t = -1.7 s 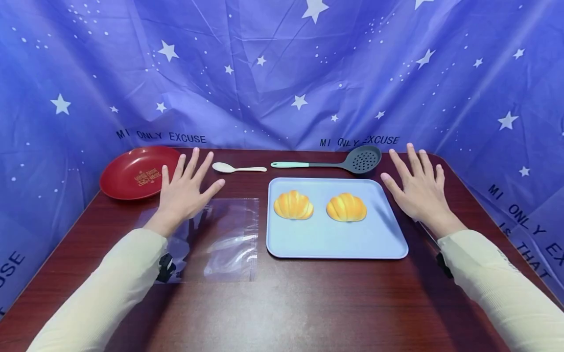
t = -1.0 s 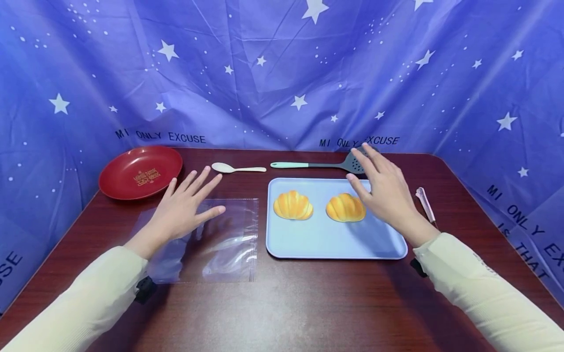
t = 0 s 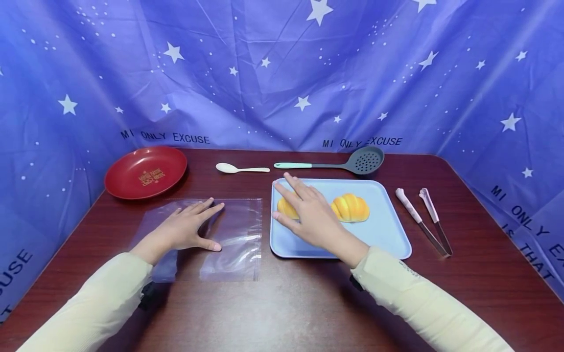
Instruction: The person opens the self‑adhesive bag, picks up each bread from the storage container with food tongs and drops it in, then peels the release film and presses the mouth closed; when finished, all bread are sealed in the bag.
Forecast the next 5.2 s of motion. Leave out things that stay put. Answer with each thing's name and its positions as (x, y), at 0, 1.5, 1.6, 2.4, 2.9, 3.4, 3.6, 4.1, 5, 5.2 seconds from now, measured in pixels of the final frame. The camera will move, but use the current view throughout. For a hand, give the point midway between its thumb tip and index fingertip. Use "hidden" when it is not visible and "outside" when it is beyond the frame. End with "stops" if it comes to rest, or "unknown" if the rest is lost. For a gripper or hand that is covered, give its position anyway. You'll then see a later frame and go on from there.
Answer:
left hand: (225, 227) (223, 227) (223, 227) (236, 231) (234, 230) (220, 232) (220, 231) (220, 230) (214, 220) (213, 217)
right hand: (277, 199) (253, 234) unknown

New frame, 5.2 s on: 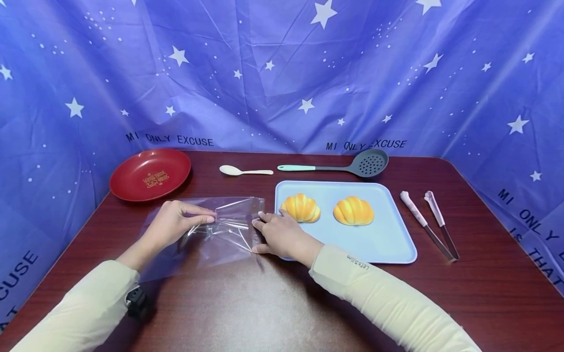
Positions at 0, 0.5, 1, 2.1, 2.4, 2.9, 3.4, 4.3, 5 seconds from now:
left hand: (216, 219) (213, 211) (210, 201) (211, 213) stops
right hand: (256, 237) (256, 237) (257, 238) (258, 232) (260, 224) (297, 211) (374, 195) (441, 212) (438, 222)

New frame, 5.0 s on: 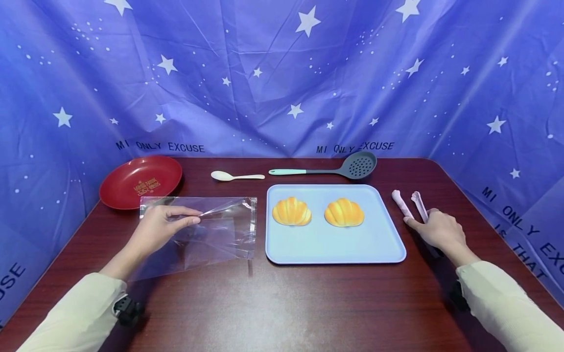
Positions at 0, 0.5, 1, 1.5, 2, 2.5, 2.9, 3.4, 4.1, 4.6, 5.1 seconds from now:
pink-tipped metal food tongs: (419, 218) (423, 203) (412, 192) (397, 192) (389, 201) (383, 202) (383, 204) (379, 204) (374, 196) (343, 192) (300, 201)
yellow croissant bread: (344, 213) (344, 213) (344, 213) (344, 213) (344, 213) (344, 213) (344, 213) (343, 213) (338, 202) (307, 197) (264, 208)
right hand: (425, 221) (430, 202) (416, 196) (399, 196) (386, 203) (381, 207) (381, 207) (379, 208) (379, 199) (349, 195) (304, 204)

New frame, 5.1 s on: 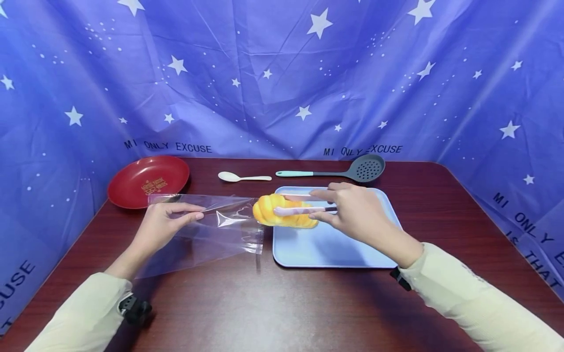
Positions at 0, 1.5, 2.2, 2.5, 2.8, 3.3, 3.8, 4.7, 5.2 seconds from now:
pink-tipped metal food tongs: (315, 204) (247, 222) (247, 224) (249, 224) (253, 227) (252, 226) (241, 231) (262, 220) (300, 208)
yellow croissant bread: (274, 210) (214, 233) (215, 236) (215, 236) (215, 237) (211, 230) (201, 239) (205, 237) (205, 237)
left hand: (205, 214) (205, 209) (202, 211) (202, 211) (203, 211) (204, 213) (205, 213) (203, 207) (199, 202)
right hand: (313, 207) (248, 225) (247, 227) (250, 226) (253, 229) (251, 230) (241, 235) (263, 222) (300, 210)

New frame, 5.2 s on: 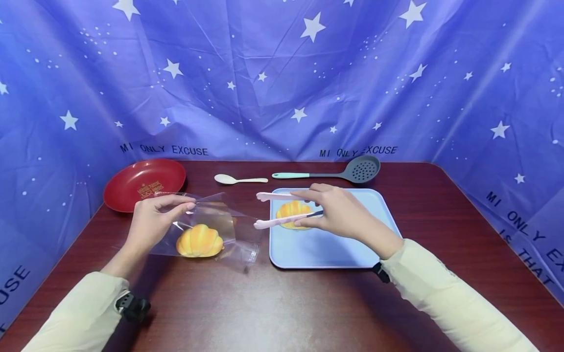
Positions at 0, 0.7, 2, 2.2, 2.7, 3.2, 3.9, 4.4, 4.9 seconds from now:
pink-tipped metal food tongs: (295, 208) (325, 209) (332, 213) (331, 214) (308, 218) (288, 221) (288, 222) (288, 227) (272, 221)
yellow croissant bread: (293, 215) (293, 215) (294, 214) (291, 214) (266, 215) (244, 219) (242, 218) (244, 225) (231, 214)
left hand: (195, 203) (198, 207) (204, 214) (204, 214) (203, 212) (200, 209) stops
right hand: (295, 210) (329, 211) (331, 214) (330, 215) (309, 220) (289, 224) (288, 225) (289, 229) (273, 225)

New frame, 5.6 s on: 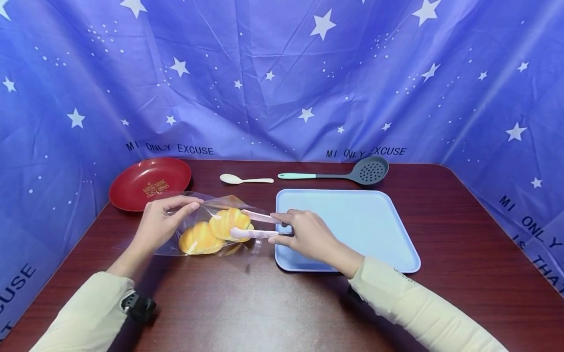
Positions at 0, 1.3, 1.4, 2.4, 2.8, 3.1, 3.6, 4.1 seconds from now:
pink-tipped metal food tongs: (270, 227) (268, 224) (269, 226) (268, 220) (265, 228) (265, 221) stops
yellow croissant bread: (231, 225) (227, 223) (227, 224) (224, 217) (220, 226) (221, 217) stops
right hand: (273, 227) (270, 227) (272, 228) (267, 223) (266, 230) (265, 224) stops

